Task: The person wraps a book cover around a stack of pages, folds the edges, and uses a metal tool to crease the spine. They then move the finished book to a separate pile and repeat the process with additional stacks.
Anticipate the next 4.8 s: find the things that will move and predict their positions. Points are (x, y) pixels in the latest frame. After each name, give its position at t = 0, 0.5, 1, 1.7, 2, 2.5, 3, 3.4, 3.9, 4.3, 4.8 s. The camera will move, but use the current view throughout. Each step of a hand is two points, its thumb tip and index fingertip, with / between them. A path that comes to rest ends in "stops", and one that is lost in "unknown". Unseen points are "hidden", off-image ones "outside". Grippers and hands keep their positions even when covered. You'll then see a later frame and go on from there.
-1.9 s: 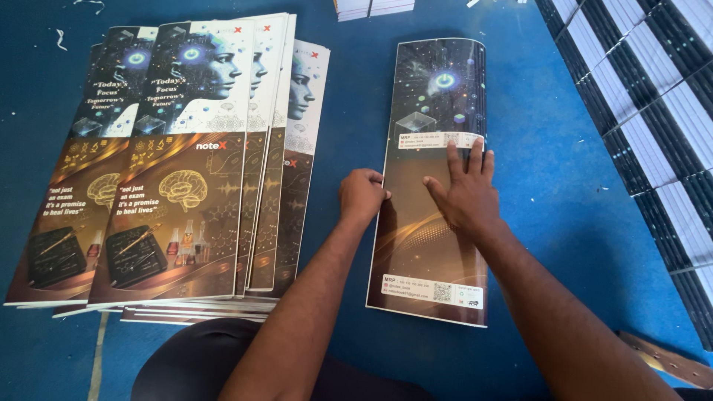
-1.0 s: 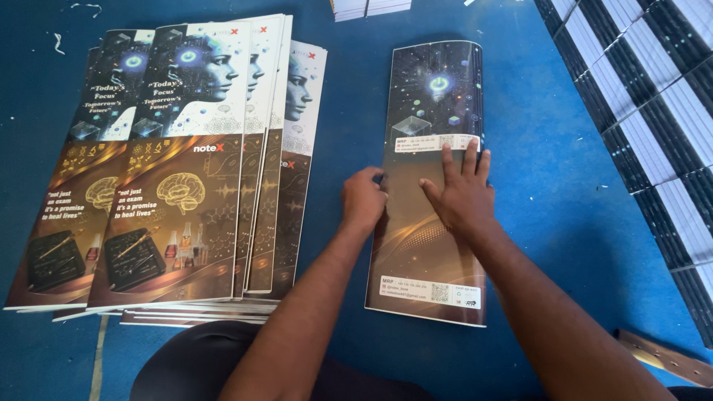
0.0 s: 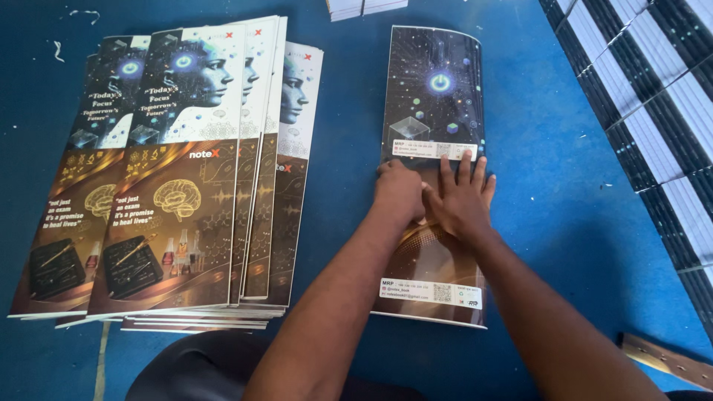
flat brown creasing tool: (667, 361) (667, 361) (667, 361) (684, 380) (678, 382) (560, 267) (545, 247) (485, 200) (484, 212) (486, 210) (489, 181)
left hand: (418, 216)/(407, 179) (419, 209)/(422, 176) (417, 212)/(419, 178) (422, 212)/(425, 175) (420, 222)/(431, 168) (418, 211)/(438, 173) (418, 213)/(439, 176) (419, 222)/(436, 170) (416, 225)/(422, 168) (415, 231)/(425, 168) (415, 231)/(424, 171)
right hand: (425, 187)/(446, 157) (504, 201)/(500, 193) (630, 346)/(637, 315) (655, 369)/(648, 339) (610, 347)/(628, 344) (572, 287)/(580, 264) (558, 259)/(549, 245) (501, 219)/(491, 190) (494, 223)/(487, 201) (494, 223)/(487, 200) (495, 198)/(488, 175)

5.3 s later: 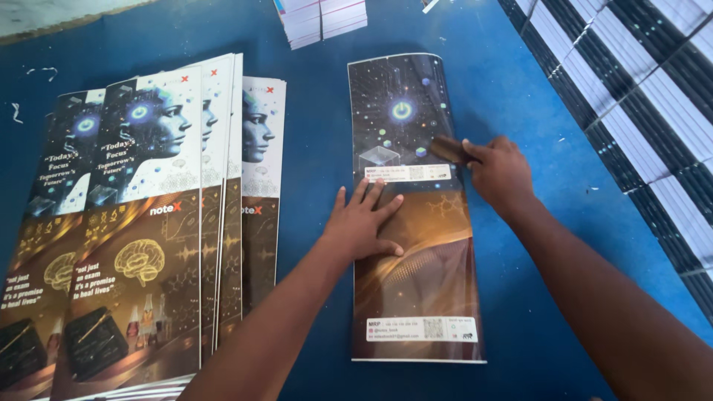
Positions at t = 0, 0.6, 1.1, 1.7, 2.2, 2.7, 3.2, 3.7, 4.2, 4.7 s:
glossy blue and brown notebook: (410, 197) (411, 196) (411, 198) (410, 201) (408, 213) (411, 214) (406, 208) stops
flat brown creasing tool: (457, 153) (458, 98) (453, 81) (445, 108) (448, 172) (456, 218) (454, 232) (438, 216) (419, 204) (431, 213)
left hand: (401, 257)/(401, 197) (403, 257)/(401, 197) (392, 278)/(400, 200) (385, 281)/(388, 191) (378, 288)/(382, 198) (386, 283)/(350, 220) (379, 264)/(346, 229) (385, 264)/(357, 209) (388, 269)/(361, 211) (390, 268)/(371, 210)
right hand: (472, 164)/(465, 143) (468, 113)/(468, 93) (460, 95)/(461, 77) (463, 115)/(454, 100) (464, 177)/(455, 164) (472, 221)/(466, 211) (473, 238)/(464, 223) (458, 228)/(448, 207) (435, 219)/(431, 201) (445, 230)/(445, 207)

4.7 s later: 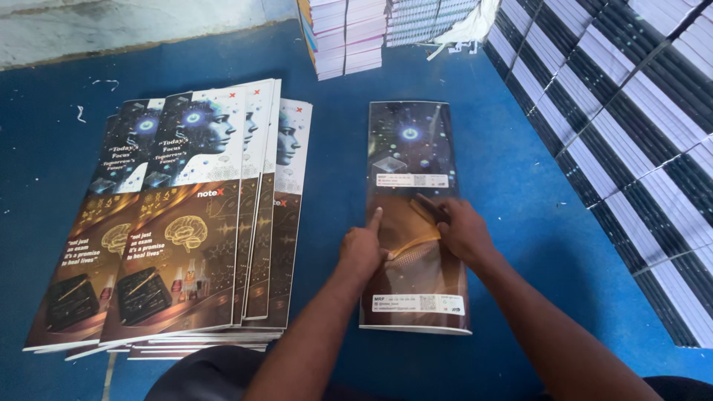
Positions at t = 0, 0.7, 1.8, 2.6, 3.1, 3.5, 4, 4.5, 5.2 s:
glossy blue and brown notebook: (412, 204) (407, 203) (410, 202) (406, 200) (398, 196) (396, 200) (399, 199) stops
flat brown creasing tool: (430, 209) (448, 217) (454, 249) (445, 250) (442, 235) (447, 258) (458, 307) (493, 345) (662, 379)
left hand: (392, 257)/(379, 206) (388, 257)/(382, 213) (391, 256)/(379, 211) (391, 250)/(372, 210) (386, 239)/(376, 210) (384, 232)/(378, 208) (388, 251)/(377, 207) stops
right hand: (441, 224)/(442, 205) (466, 220)/(455, 205) (468, 251)/(462, 242) (465, 249)/(454, 233) (456, 234)/(446, 222) (464, 259)/(450, 246) (473, 304)/(446, 285) (499, 325)/(483, 318) (559, 295)/(566, 301)

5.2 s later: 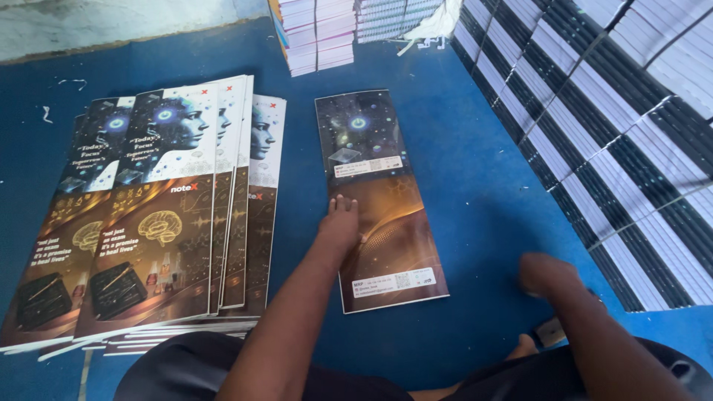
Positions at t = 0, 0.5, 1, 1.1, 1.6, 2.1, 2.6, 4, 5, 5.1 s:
glossy blue and brown notebook: (377, 190) (376, 190) (371, 177) (369, 175) (369, 179) (359, 190) (357, 207) (436, 180) stops
left hand: (363, 241)/(353, 199) (361, 238)/(348, 205) (403, 218)/(366, 192) (408, 206)/(370, 179) (384, 211)/(361, 169) (344, 210)/(335, 183) (335, 253)/(329, 233) (351, 239)/(356, 231) (230, 196)/(233, 190) (206, 196)/(209, 191)
right hand: (525, 275)/(531, 280) (424, 273)/(437, 267) (427, 240)/(418, 225) (420, 246)/(414, 229) (410, 232)/(402, 232) (427, 233)/(420, 245) (414, 263)/(412, 257) (492, 229)/(513, 222) (461, 234)/(472, 215) (461, 235)/(472, 215)

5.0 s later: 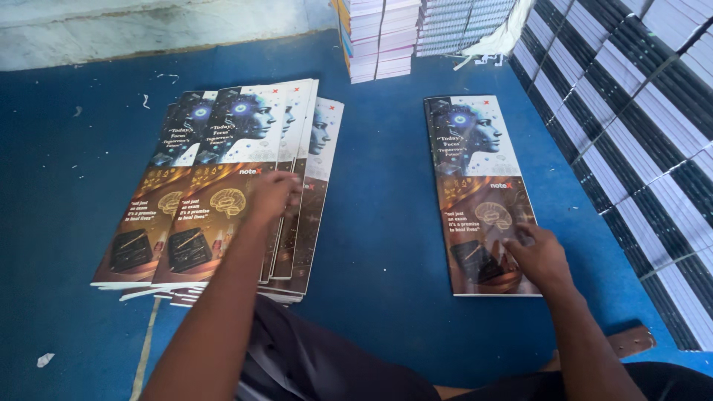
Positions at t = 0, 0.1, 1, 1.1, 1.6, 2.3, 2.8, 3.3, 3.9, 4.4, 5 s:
glossy blue and brown notebook: (228, 178) (228, 178) (232, 179) (235, 177) (253, 170) (282, 137) (361, 163) (385, 187) (401, 184) (447, 162) (500, 172)
left hand: (294, 184)/(296, 179) (274, 181)/(276, 178) (247, 218)/(178, 222) (250, 217)/(179, 220) (238, 213)/(209, 218) (269, 173)/(260, 165) (333, 186)/(327, 173) (361, 216)/(358, 207) (375, 233)/(367, 238) stops
right hand: (505, 241)/(517, 224) (504, 243)/(517, 225) (496, 244)/(509, 220) (495, 245)/(509, 222) (494, 245)/(509, 222) (491, 233)/(502, 221) (487, 227)/(493, 216) (450, 242)/(437, 253) (468, 243)/(472, 223) (517, 220)/(511, 202) (574, 229)/(565, 219)

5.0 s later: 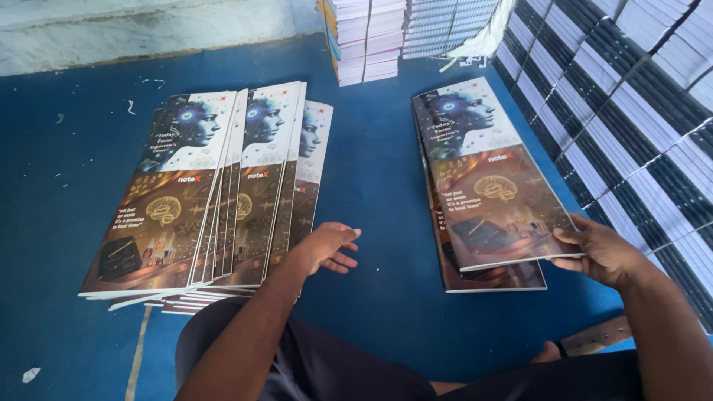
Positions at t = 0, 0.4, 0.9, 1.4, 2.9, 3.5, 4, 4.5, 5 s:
glossy blue and brown notebook: (486, 173) (484, 180) (479, 189) stops
glossy blue and brown notebook: (168, 186) (168, 186) (168, 186) (168, 186) (184, 187) (236, 178) (236, 175) (242, 178) (251, 169)
left hand: (358, 232)/(354, 235) (354, 229)/(352, 234) (344, 217)/(343, 222) (277, 176)/(280, 175) (248, 219)/(207, 204) (285, 218)/(285, 209) (243, 213)/(191, 206) (248, 224)/(188, 223) (251, 209)/(233, 200)
right hand: (558, 228)/(549, 219) (552, 236)/(543, 236) (548, 245)/(561, 239) (537, 248)/(545, 239) (531, 251)/(537, 239) stops

